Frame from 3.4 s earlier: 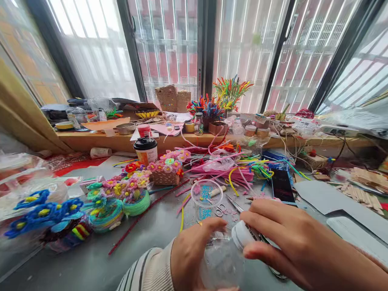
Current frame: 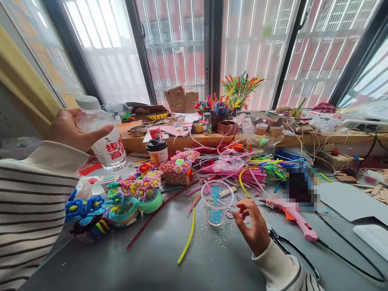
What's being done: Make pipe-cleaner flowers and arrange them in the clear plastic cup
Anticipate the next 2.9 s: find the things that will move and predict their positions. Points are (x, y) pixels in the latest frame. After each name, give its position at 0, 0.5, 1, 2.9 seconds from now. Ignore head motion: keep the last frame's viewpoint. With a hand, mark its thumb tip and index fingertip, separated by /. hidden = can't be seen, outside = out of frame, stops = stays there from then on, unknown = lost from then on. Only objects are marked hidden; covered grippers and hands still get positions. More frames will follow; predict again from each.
clear plastic cup with blue print: (216, 203) (215, 198) (221, 194) (225, 192)
right hand: (235, 213)/(237, 207) (206, 215)/(220, 191) (213, 208)/(227, 187) (215, 212)/(228, 187)

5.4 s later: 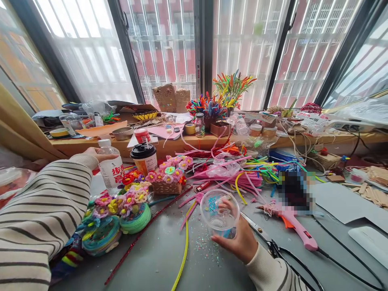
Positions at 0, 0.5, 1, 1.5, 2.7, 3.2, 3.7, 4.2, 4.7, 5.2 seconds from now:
clear plastic cup with blue print: (221, 215) (225, 212) (226, 213) (225, 215) (209, 203) (209, 200) (204, 196) (224, 207) (229, 209) (228, 208)
right hand: (215, 231)/(226, 201) (217, 233)/(226, 203) (217, 234)/(227, 202) (218, 233)/(229, 201) (232, 233)/(230, 199) (236, 221)/(231, 199) (233, 220)/(230, 200) (221, 232)/(225, 202) (221, 226)/(232, 200) (220, 227)/(230, 201)

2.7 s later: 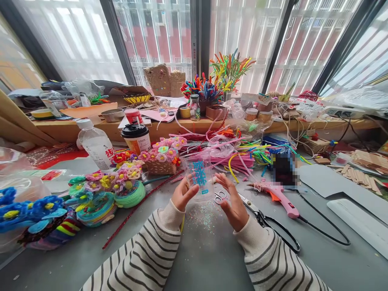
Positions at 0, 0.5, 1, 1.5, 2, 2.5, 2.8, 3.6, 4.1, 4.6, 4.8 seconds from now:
clear plastic cup with blue print: (201, 179) (201, 177) (196, 174) (215, 183) (219, 185) (218, 184) (216, 186) (214, 187) (211, 190) (214, 187) (217, 184)
left hand: (197, 187)/(198, 174) (201, 186)/(192, 170) (199, 184)/(190, 171) (210, 204)/(203, 176) (200, 193)/(199, 172) (197, 186)/(199, 174) (200, 188)/(196, 174) (199, 190)/(197, 176) (198, 191)/(197, 176) (194, 194)/(197, 177) (194, 194)/(196, 177)
right hand: (220, 203)/(221, 175) (225, 194)/(222, 176) (222, 193)/(221, 177) (211, 203)/(216, 179) (212, 200)/(223, 177) (210, 200)/(221, 178) (210, 200)/(221, 178) (209, 202)/(220, 178) (207, 206)/(217, 180) (208, 205)/(218, 179) (209, 204)/(219, 178)

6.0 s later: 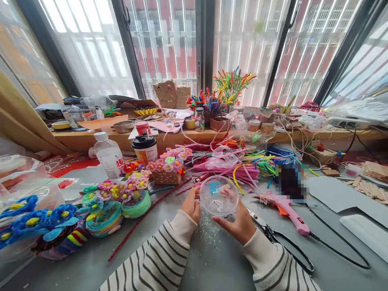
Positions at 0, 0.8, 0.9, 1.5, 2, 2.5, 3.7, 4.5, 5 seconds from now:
clear plastic cup with blue print: (219, 199) (224, 197) (221, 203) (220, 210) (216, 193) (217, 191) (224, 186) (222, 190) (226, 211)
left hand: (200, 205)/(203, 188) (207, 210)/(206, 188) (212, 213)/(208, 188) (216, 214)/(209, 188) (217, 214)/(210, 193) (216, 219)/(212, 186) (216, 216)/(209, 186) (218, 224)/(208, 184) (217, 220)/(215, 189)
right hand: (216, 214)/(225, 189) (217, 213)/(228, 188) (216, 216)/(226, 188) (216, 219)/(223, 188) (217, 214)/(223, 190) (217, 212)/(222, 192) (223, 203)/(235, 186) (216, 212)/(223, 192) (217, 217)/(224, 190)

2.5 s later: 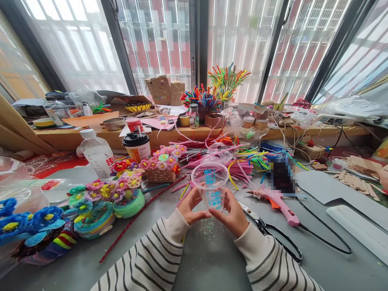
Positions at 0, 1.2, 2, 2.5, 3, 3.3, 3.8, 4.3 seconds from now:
clear plastic cup with blue print: (211, 188) (218, 183) (216, 187) (219, 208) (219, 200) (212, 193) (208, 194) (207, 194)
left hand: (210, 216)/(206, 183) (210, 213)/(203, 183) (211, 220)/(202, 182) (210, 216)/(209, 187) (210, 215)/(207, 187) (204, 199)/(207, 188) (207, 205)/(206, 188) (210, 216)/(206, 186)
right hand: (210, 209)/(216, 188) (216, 200)/(228, 183) (210, 209)/(217, 189) (211, 213)/(217, 187) (208, 213)/(217, 188) (213, 208)/(213, 196) (206, 215)/(215, 197) (204, 220)/(212, 194)

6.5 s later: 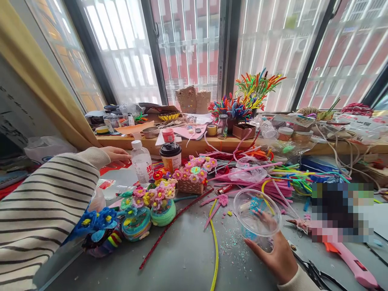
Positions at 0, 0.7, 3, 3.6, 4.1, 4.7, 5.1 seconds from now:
clear plastic cup with blue print: (257, 219) (257, 214) (250, 215) (246, 220) (245, 222) (255, 233) (255, 233)
small glass jar with green label: (222, 127) (222, 127) hidden (231, 276) (221, 247) (233, 279) outside
dark green jar lid: (223, 116) (223, 116) hidden (225, 247) (222, 226) (253, 273) (272, 279)
right hand: (249, 236)/(258, 213) (248, 234)/(259, 213) (241, 240)/(249, 214) (240, 243)/(247, 217) (240, 250)/(251, 211) (236, 281)/(245, 255) (270, 289)/(256, 255)

